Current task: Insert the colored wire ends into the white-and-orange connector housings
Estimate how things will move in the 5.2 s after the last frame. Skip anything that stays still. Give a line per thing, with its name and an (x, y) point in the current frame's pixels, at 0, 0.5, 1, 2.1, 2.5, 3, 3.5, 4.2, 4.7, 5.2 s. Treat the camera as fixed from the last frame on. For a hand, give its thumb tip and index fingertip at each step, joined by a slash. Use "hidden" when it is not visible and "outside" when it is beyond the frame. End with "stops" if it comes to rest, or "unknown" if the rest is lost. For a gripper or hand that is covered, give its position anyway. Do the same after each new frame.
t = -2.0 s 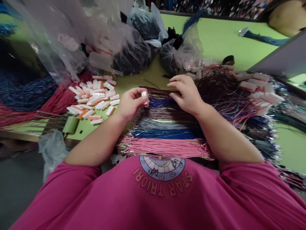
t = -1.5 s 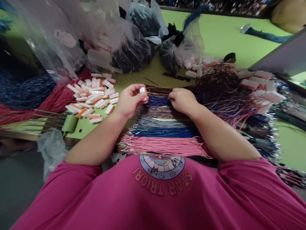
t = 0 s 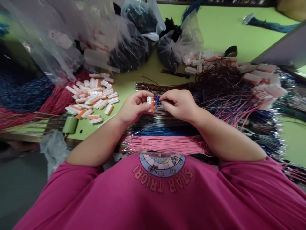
white-and-orange connector housing: (151, 104) (151, 104) (153, 106) (140, 92) (150, 102) (150, 102) (151, 103) stops
thin brown wire: hidden hidden hidden (165, 108) (155, 120) (159, 101) (158, 103) (155, 105) stops
left hand: (155, 108)/(152, 97) (155, 108)/(153, 97) (158, 108)/(156, 100) (144, 94)/(142, 86) (154, 106)/(151, 96) (153, 104)/(152, 95) (155, 104)/(153, 98) (156, 105)/(155, 100) (159, 107)/(156, 101) (156, 108)/(154, 99)
right hand: (161, 102)/(157, 103) (161, 99)/(161, 103) (157, 105)/(156, 108) (170, 109)/(167, 112) (158, 119)/(154, 122) (162, 102)/(161, 104) (160, 103)/(161, 107) (155, 107)/(155, 110) (158, 104)/(154, 106) (156, 103)/(155, 104)

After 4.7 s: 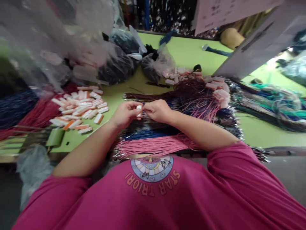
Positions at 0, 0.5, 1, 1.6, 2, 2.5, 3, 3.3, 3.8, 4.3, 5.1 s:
white-and-orange connector housing: (139, 111) (137, 110) (134, 106) (136, 107) (136, 107) (137, 109) (135, 107) (137, 108) (139, 109) (140, 114) (140, 116)
thin gray wire: hidden hidden hidden hidden hidden hidden (139, 120) (152, 116) (133, 140) (149, 113) (146, 117)
left hand: (145, 111)/(143, 107) (143, 111)/(141, 105) (139, 110)/(136, 102) (138, 110)/(137, 102) (138, 110)/(137, 102) (139, 111)/(138, 103) (137, 111)/(138, 103) (139, 111)/(139, 104) (142, 112)/(142, 105) (142, 116)/(142, 108) (145, 120)/(143, 112)
right hand: (145, 110)/(141, 112) (143, 109)/(142, 110) (152, 118)/(150, 118) (155, 125)/(154, 126) (155, 121)/(154, 122) (157, 122)/(156, 124) (140, 121)/(139, 123) (157, 120)/(157, 121) (135, 141)/(134, 144) (150, 114)/(149, 117) (148, 117)/(147, 122)

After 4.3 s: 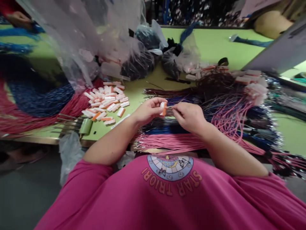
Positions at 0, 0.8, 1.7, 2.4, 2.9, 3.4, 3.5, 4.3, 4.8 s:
white-and-orange connector housing: (163, 109) (164, 111) (157, 102) (159, 105) (162, 108) stops
blue wire: hidden hidden (171, 129) (181, 128) (169, 109) (168, 109) (168, 109) (166, 110) (166, 111)
left hand: (166, 111)/(165, 102) (169, 115)/(165, 106) (159, 105)/(159, 97) (161, 108)/(161, 99) (166, 111)/(164, 101) (168, 112)/(163, 102) (169, 114)/(164, 104) (166, 113)/(165, 104) (164, 110)/(164, 102)
right hand: (173, 110)/(170, 112) (170, 112)/(168, 117) (172, 130)/(173, 133) (184, 128)/(176, 128) (169, 113)/(164, 116) (171, 110)/(170, 116) (172, 110)/(171, 117) (168, 110)/(166, 115) (168, 112)/(167, 114)

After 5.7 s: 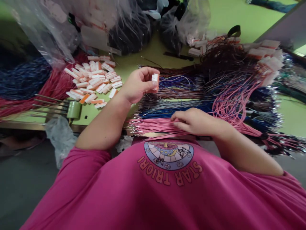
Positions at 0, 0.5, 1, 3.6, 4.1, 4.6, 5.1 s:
pink wire: (171, 121) (160, 133) (169, 94) hidden hidden hidden hidden
dark brown wire: hidden hidden hidden hidden (173, 69) (176, 57) (155, 77)
left hand: (158, 85)/(158, 73) (159, 88)/(160, 76) (164, 87)/(163, 77) (123, 91)/(117, 81) (124, 91)/(123, 90) (127, 94)/(127, 91) (109, 60)/(119, 67)
right hand: (176, 122)/(175, 124) (166, 138)/(158, 137) (170, 95)/(164, 96) (236, 17)/(231, 15) (177, 70)/(173, 70) (178, 59)/(173, 59) (159, 83)/(157, 83)

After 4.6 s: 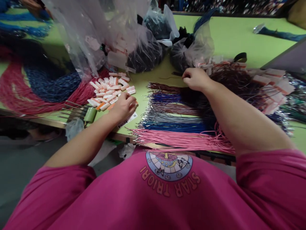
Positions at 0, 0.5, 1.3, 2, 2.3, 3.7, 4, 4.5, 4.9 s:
white-and-orange connector housing: hidden (123, 93) (166, 101) (165, 102) (165, 102) (166, 103) (165, 100) (155, 89) (154, 89)
white-and-orange connector housing: hidden (118, 87) hidden hidden (158, 101) (159, 103) (158, 99) hidden hidden
dark brown wire: (182, 77) (161, 95) (171, 99) (172, 98) (171, 100) (170, 101) (171, 98) (173, 82) (172, 82)
left hand: (135, 105)/(136, 103) (124, 79)/(132, 84) (168, 104)/(167, 96) (170, 102)/(168, 95) (169, 104)/(166, 97) (170, 106)/(168, 100) (169, 102)/(167, 96) (157, 91)/(157, 81) (157, 91)/(157, 82)
right hand: (184, 80)/(180, 79) (163, 100)/(162, 99) (173, 99)/(169, 102) (174, 98)/(172, 104) (174, 99)/(173, 105) (171, 101)/(171, 105) (171, 97)/(171, 102) (191, 97)/(187, 98) (188, 102)/(184, 100)

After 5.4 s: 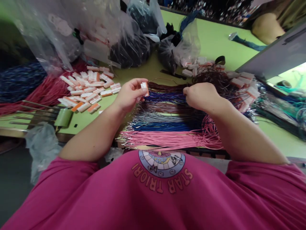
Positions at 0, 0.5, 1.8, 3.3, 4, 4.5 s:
white-and-orange connector housing: (144, 88) (152, 97) (157, 107) (147, 91) (148, 93) (155, 103)
blue-violet wire: (183, 95) (163, 122) (162, 105) hidden hidden hidden
thin brown wire: hidden hidden hidden (170, 105) (184, 99) (161, 112)
left hand: (148, 90)/(147, 82) (155, 99)/(156, 90) (162, 111)/(161, 103) (150, 94)/(149, 85) (152, 95)/(151, 87) (161, 106)/(159, 97)
right hand: (190, 95)/(186, 96) (172, 123)/(168, 127) (163, 106)/(162, 108) (174, 109)/(173, 111) (189, 100)/(184, 102) (161, 114)/(155, 116)

